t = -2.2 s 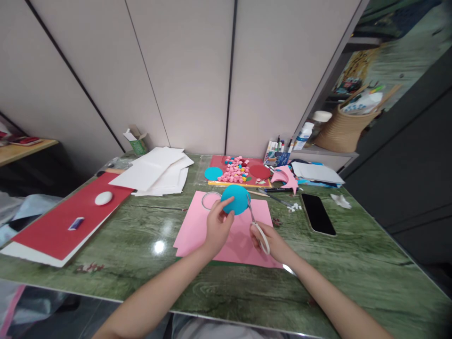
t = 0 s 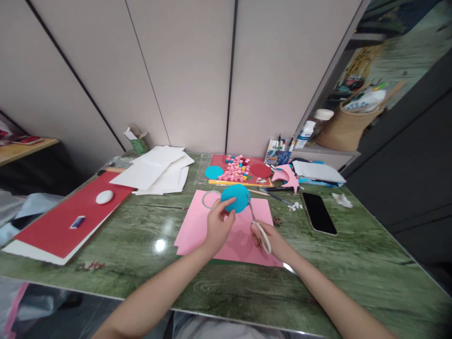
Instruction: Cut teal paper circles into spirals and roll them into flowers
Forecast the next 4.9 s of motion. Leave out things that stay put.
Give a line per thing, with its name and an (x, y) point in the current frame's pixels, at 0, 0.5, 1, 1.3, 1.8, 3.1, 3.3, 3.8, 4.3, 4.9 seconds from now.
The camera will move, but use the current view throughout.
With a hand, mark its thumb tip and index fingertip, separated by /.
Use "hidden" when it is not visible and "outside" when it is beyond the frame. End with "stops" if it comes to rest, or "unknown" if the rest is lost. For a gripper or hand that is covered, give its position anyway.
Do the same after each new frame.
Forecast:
left hand: (234, 210)/(236, 199) (232, 209)/(235, 199) (236, 211)/(237, 201) (236, 210)/(237, 200) (234, 209)/(235, 198) (227, 209)/(232, 196) (229, 210)/(234, 199) (228, 210)/(234, 199) (226, 209)/(232, 198) (228, 203)/(227, 193)
right hand: (251, 226)/(254, 236) (251, 226)/(254, 237) (252, 225)/(253, 236) (252, 225)/(254, 236) (251, 227)/(254, 238) (250, 227)/(256, 239) (251, 227)/(255, 238) (251, 227)/(255, 238) (253, 229)/(261, 240) (255, 228)/(264, 239)

